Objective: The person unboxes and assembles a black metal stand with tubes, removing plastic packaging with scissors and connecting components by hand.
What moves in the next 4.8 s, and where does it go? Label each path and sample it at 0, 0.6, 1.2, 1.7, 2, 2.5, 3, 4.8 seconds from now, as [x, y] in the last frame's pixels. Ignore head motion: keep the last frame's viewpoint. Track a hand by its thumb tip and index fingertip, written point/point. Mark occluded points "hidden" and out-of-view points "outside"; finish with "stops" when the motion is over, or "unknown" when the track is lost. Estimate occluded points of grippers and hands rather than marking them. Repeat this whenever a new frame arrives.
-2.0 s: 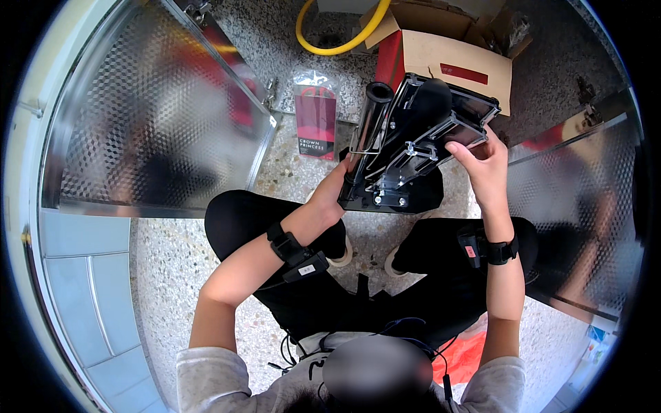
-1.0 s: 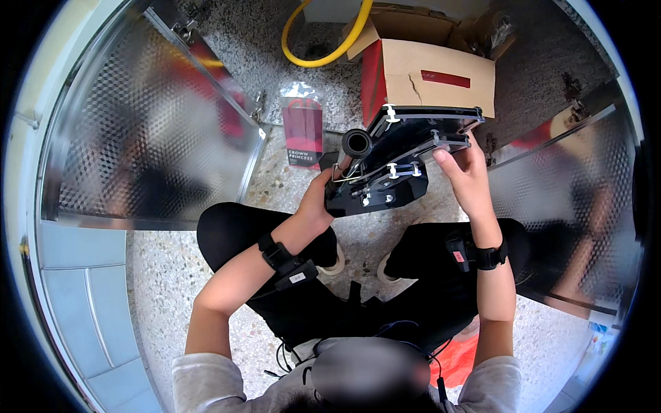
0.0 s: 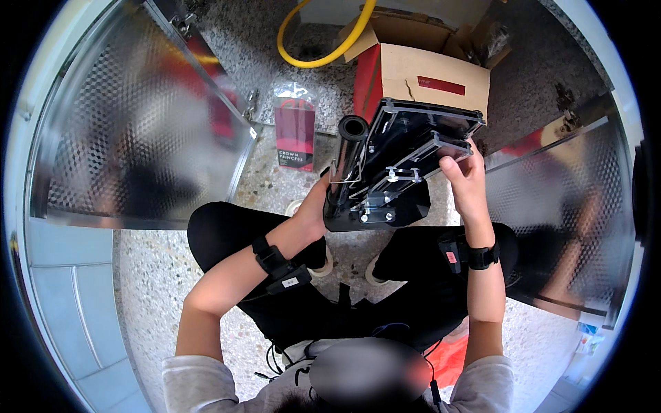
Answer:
black metal knife stand: [395, 165] [395, 173] [395, 173] [386, 157] [393, 155] [402, 150] [368, 58] [412, 93]
knife with plastic-wrapped handle: [496, 43] [496, 43] [496, 43] [496, 43] [500, 39] [499, 51] [518, 88] hidden
red and brown cardboard box: [421, 70] [421, 70] [421, 70] [421, 70] [421, 70] [421, 70] [443, 100] hidden
left hand: [335, 167]/[359, 174] [318, 148]/[342, 158] [306, 147]/[327, 158] [322, 157]/[350, 161] [324, 151]/[353, 155] [334, 138]/[365, 145] [334, 91]/[360, 84] [348, 91]/[372, 93]
right hand: [438, 161]/[441, 130] [445, 177]/[444, 129] [453, 175]/[447, 115] [501, 66]/[506, 60] [486, 51]/[499, 47] [486, 57]/[496, 56] [498, 87]/[508, 100] unknown

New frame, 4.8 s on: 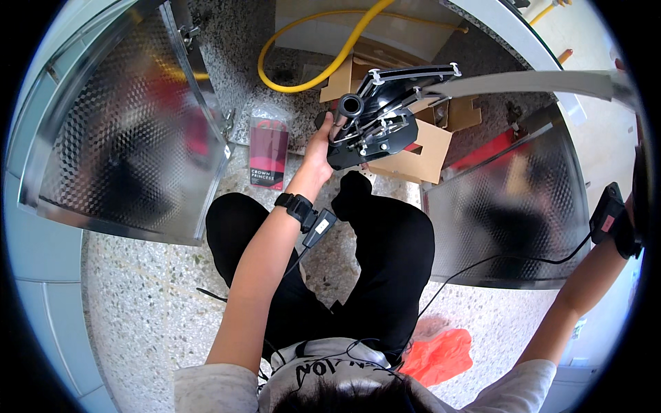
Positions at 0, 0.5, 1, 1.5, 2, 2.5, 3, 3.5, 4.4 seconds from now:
black metal knife stand: [380, 116] [378, 116] [380, 118] [390, 119] [395, 96] [371, 74] [379, 179] [388, 194] [414, 196]
knife with plastic-wrapped handle: hidden hidden hidden hidden hidden [575, 225] [544, 216] [532, 216] [520, 227]
pale paper blade sheath: hidden hidden hidden hidden hidden [536, 202] [503, 205] [486, 211] [469, 241]
left hand: [327, 113]/[346, 116] [325, 113]/[342, 115] [326, 114]/[344, 119] [325, 113]/[342, 116] [344, 99]/[358, 101] [315, 86]/[334, 90] [321, 175]/[328, 183] [331, 177]/[331, 183] [420, 251]/[424, 240]

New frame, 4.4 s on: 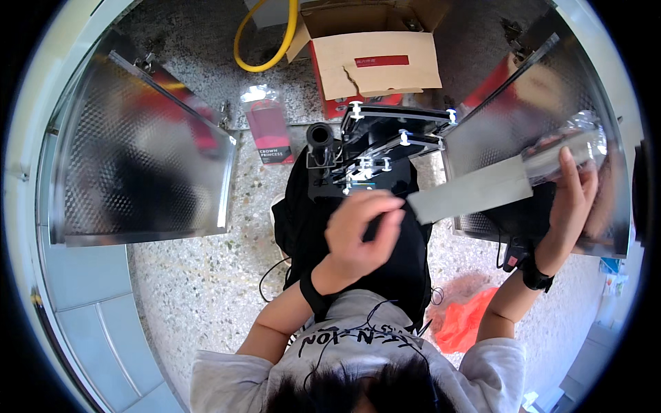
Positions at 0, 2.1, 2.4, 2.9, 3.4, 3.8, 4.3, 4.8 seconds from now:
knife with plastic-wrapped handle: [522, 171] hidden [544, 124] [516, 110] [469, 103] [467, 104] [442, 114] [434, 107]
pale paper blade sheath: [470, 191] [282, 149] [281, 150] [286, 147] [281, 139] [278, 136] [276, 130] [273, 131]
left hand: [394, 212]/[391, 199] [332, 172]/[310, 152] [331, 174]/[310, 154] [332, 171]/[311, 151] [331, 165]/[312, 144] [329, 163]/[308, 143] [327, 159]/[309, 139] [323, 161]/[311, 127]

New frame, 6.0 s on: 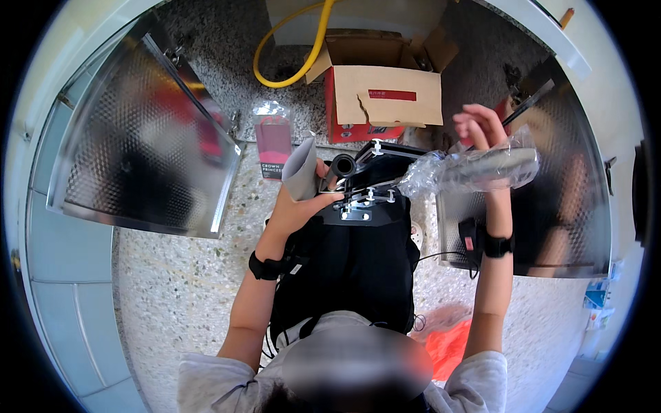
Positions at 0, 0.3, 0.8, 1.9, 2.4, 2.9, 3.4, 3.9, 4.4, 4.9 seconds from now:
black metal knife stand: [370, 181] [384, 179] [372, 171] [368, 163] [365, 158] [369, 150] [374, 171] [373, 153] [369, 148] [371, 147]
knife with plastic-wrapped handle: [460, 173] [474, 164] [460, 155] [450, 140] [445, 125] [443, 110] [464, 146] [443, 112] [436, 101] [428, 99]
pale paper blade sheath: [301, 170] [328, 159] [313, 162] [313, 151] [310, 144] [319, 128] [323, 157] [315, 130] [315, 125] [315, 120]
left hand: [341, 200]/[325, 175] [349, 192]/[339, 159] [342, 190]/[331, 159] [343, 179]/[330, 158] [342, 173]/[327, 159] [348, 161]/[337, 147] [349, 188]/[335, 159] [346, 167]/[332, 150] [348, 152]/[339, 134] [346, 148]/[340, 132]
right hand: [472, 120]/[465, 108] [435, 62]/[429, 52] [429, 63]/[423, 59] [428, 65]/[414, 58] [425, 60]/[422, 56] [436, 62]/[430, 51] [436, 76]/[430, 66] [419, 93]/[419, 68] [434, 109]/[427, 95] [447, 140]/[433, 125]

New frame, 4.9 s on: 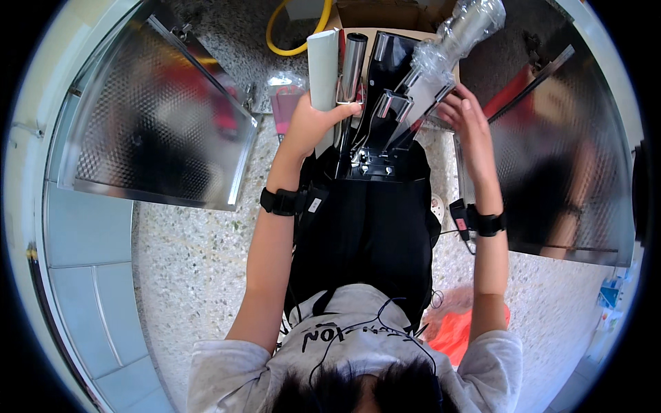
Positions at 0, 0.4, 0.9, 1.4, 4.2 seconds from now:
black metal knife stand: [384, 106] [385, 110] [385, 119] [378, 133] [366, 147]
knife with plastic-wrapped handle: [442, 57] [437, 60] [462, 75] [470, 97] [558, 129]
pale paper blade sheath: [323, 81] [320, 81] [322, 92] [322, 117] [375, 124]
left hand: [357, 108]/[351, 93] [357, 108]/[353, 96] [359, 131]/[346, 109] [357, 150]/[347, 125] [370, 144]/[368, 129]
right hand: [465, 100]/[449, 86] [437, 134]/[428, 119] [443, 141]/[431, 126] [490, 100]/[469, 65] [622, 151]/[619, 120]

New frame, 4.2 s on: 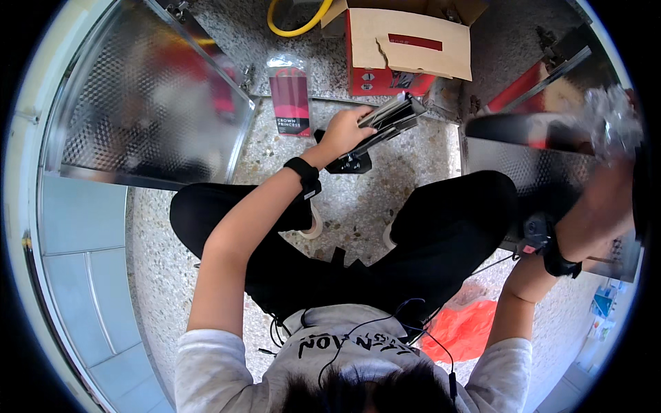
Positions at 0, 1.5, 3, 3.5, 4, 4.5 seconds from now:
black metal knife stand: [370, 134] [366, 149] stops
knife with plastic-wrapped handle: [578, 132] [466, 103] [435, 107] [441, 111] stops
pale paper blade sheath: [380, 110] [316, 123] [391, 116] [379, 105] [393, 114] [389, 122]
left hand: [374, 131]/[372, 115] [319, 138]/[318, 133] [392, 136]/[385, 138] [387, 133]/[382, 128] [387, 134]/[384, 128] [378, 142]/[380, 139]

